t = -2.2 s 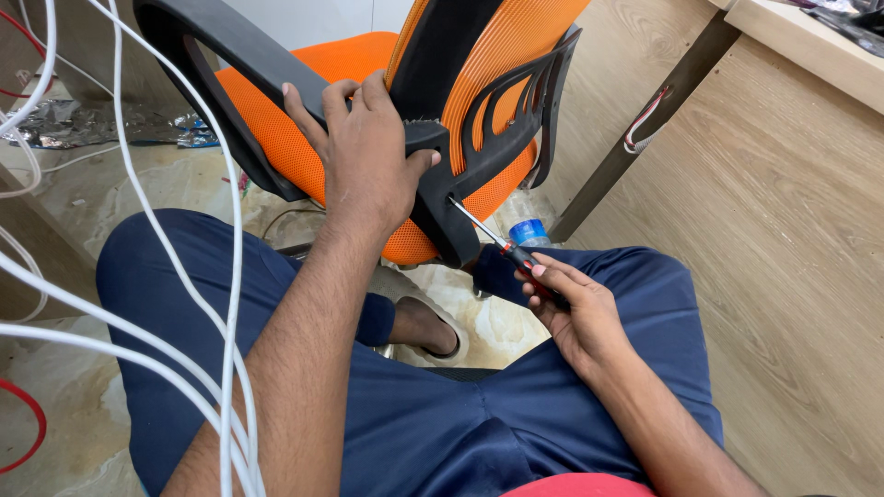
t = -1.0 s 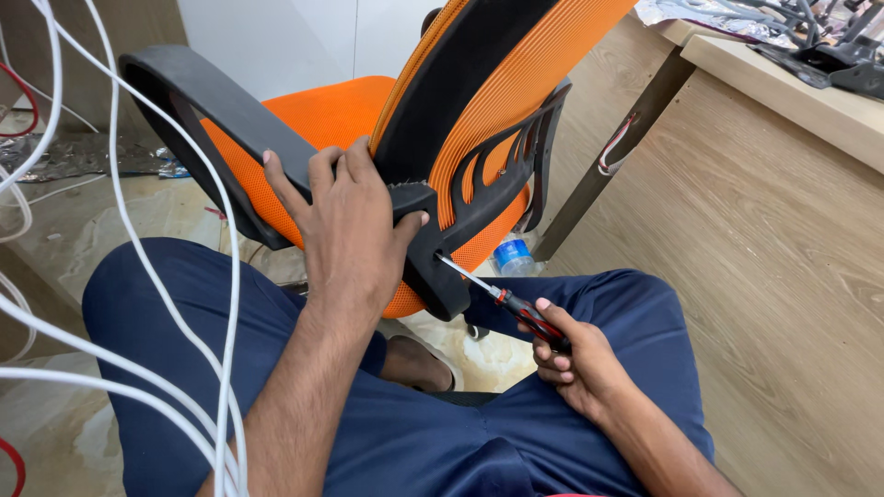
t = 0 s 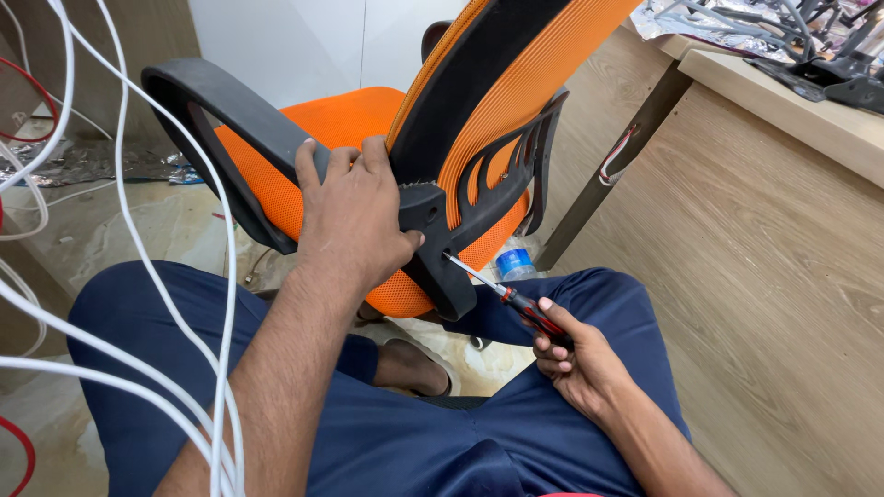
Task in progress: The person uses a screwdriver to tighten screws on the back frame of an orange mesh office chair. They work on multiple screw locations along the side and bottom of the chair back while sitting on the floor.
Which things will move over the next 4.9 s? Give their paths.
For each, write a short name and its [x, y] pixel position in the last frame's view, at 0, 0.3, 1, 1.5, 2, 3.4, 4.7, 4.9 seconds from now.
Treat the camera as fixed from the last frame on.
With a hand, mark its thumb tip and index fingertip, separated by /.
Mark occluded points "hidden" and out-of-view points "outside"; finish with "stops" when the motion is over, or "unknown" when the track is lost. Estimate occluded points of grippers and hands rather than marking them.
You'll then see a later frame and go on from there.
right hand: [549, 301]/[529, 323] [543, 302]/[523, 323] [538, 308]/[525, 324] [546, 308]/[515, 328] [522, 336]/[520, 313] [539, 308]/[524, 317] [538, 320]/[501, 329] [526, 320]/[496, 325]

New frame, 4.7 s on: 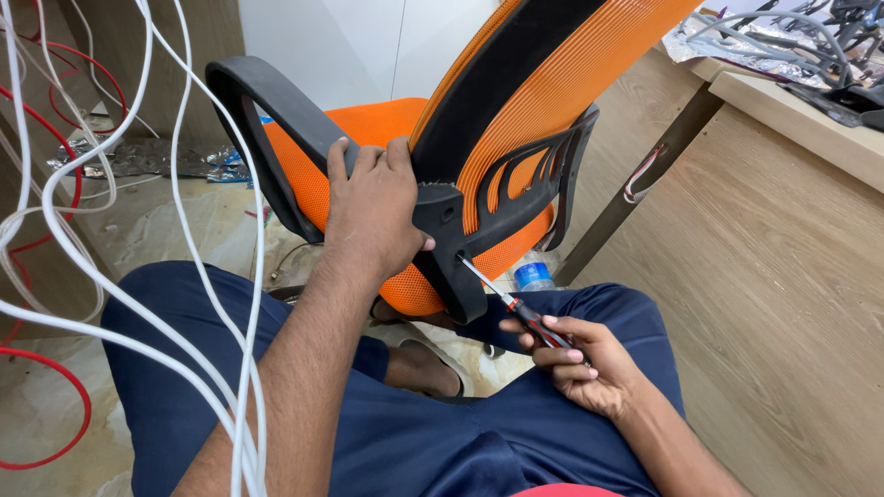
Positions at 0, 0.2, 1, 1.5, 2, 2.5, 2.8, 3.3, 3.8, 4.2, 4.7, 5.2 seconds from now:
right hand: [554, 321]/[517, 328] [542, 320]/[512, 323] [553, 316]/[513, 319] [534, 325]/[510, 325] [535, 328]/[514, 322] [544, 318]/[509, 326] [533, 327]/[511, 325] [547, 314]/[522, 334] [540, 326]/[535, 312] [546, 307]/[531, 341] [543, 316]/[538, 331] [553, 315]/[521, 331]

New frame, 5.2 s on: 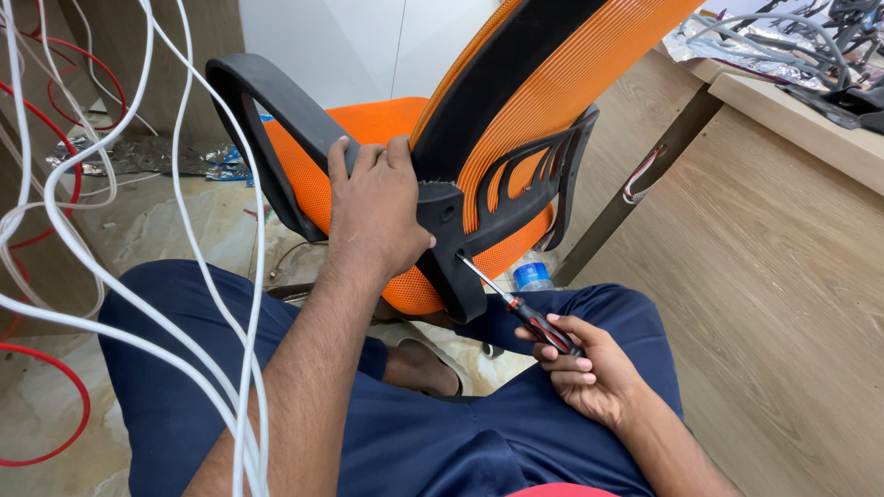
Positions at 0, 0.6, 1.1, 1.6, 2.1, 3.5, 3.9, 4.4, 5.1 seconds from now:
right hand: [553, 315]/[520, 330] [543, 331]/[528, 321] [548, 328]/[515, 323] [526, 342]/[520, 314] [543, 328]/[517, 322] [552, 309]/[522, 330] [535, 328]/[532, 314] [555, 315]/[517, 329] [547, 316]/[533, 310]

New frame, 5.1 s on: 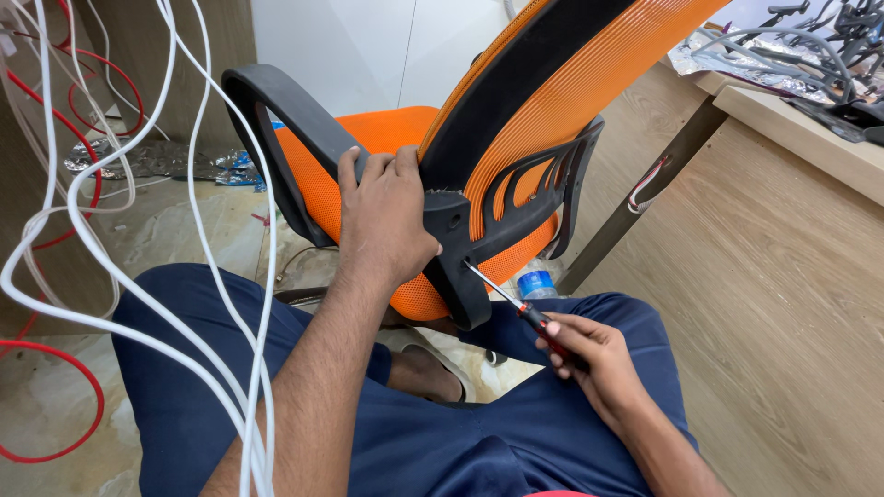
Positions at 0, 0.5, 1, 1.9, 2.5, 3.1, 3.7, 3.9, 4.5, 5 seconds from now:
left hand: [428, 246]/[408, 152] [429, 246]/[407, 152] [431, 246]/[408, 151] [442, 244]/[425, 177] [471, 248]/[420, 181] [464, 258]/[413, 175] [463, 260]/[409, 170] [462, 259]/[413, 171] [431, 230]/[428, 154] [435, 218]/[458, 144]
right hand: [553, 325]/[540, 319] [548, 327]/[538, 327] [557, 321]/[534, 345] [568, 323]/[550, 327] [555, 336]/[548, 314] [564, 318]/[550, 342] [543, 340]/[541, 316] [565, 333]/[559, 314] [566, 327]/[551, 315] [565, 328]/[552, 317]

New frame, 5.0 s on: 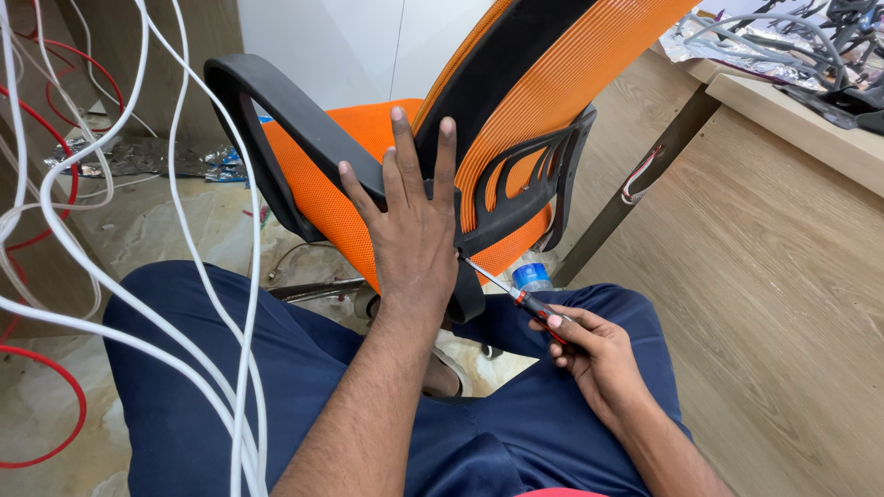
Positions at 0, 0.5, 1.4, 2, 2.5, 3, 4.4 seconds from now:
left hand: [423, 208]/[443, 129] [425, 211]/[443, 131] [425, 213]/[443, 133] [424, 213]/[439, 133] [424, 213]/[443, 134] [447, 245]/[439, 143] [425, 224]/[439, 136]
right hand: [556, 318]/[543, 307] [551, 322]/[538, 316] [542, 327]/[539, 304] [548, 324]/[544, 310] [560, 314]/[550, 322] [563, 308]/[549, 322] [568, 305]/[544, 324]

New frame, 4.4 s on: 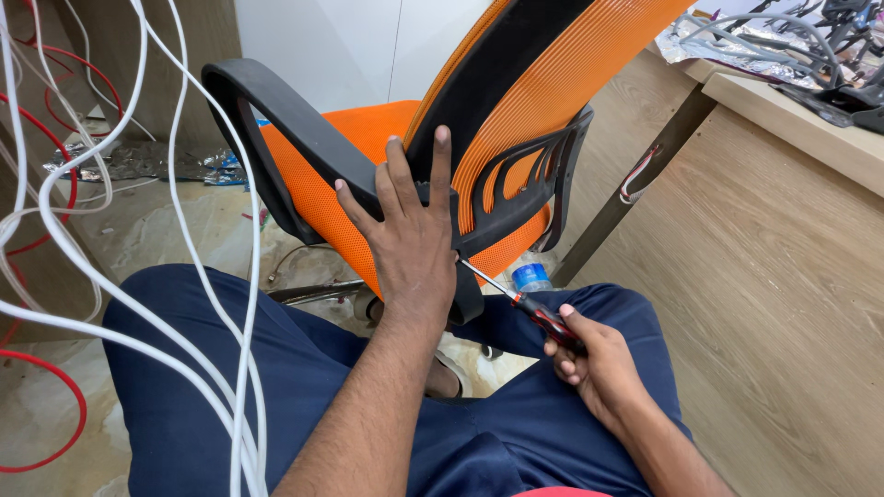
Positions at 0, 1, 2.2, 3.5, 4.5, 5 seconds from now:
black and red screwdriver: [525, 304] [528, 302] [526, 301] [537, 300] [555, 299] [554, 291]
left hand: [425, 227]/[437, 141] [441, 239]/[436, 140] [451, 240]/[442, 140] [456, 242]/[447, 252] [504, 307]/[513, 299] [467, 253]/[461, 180]
right hand: [568, 307]/[544, 326] [566, 325]/[553, 307] [575, 302]/[545, 313] [581, 309]/[558, 307] [547, 308]/[535, 307] [518, 295]/[513, 298]

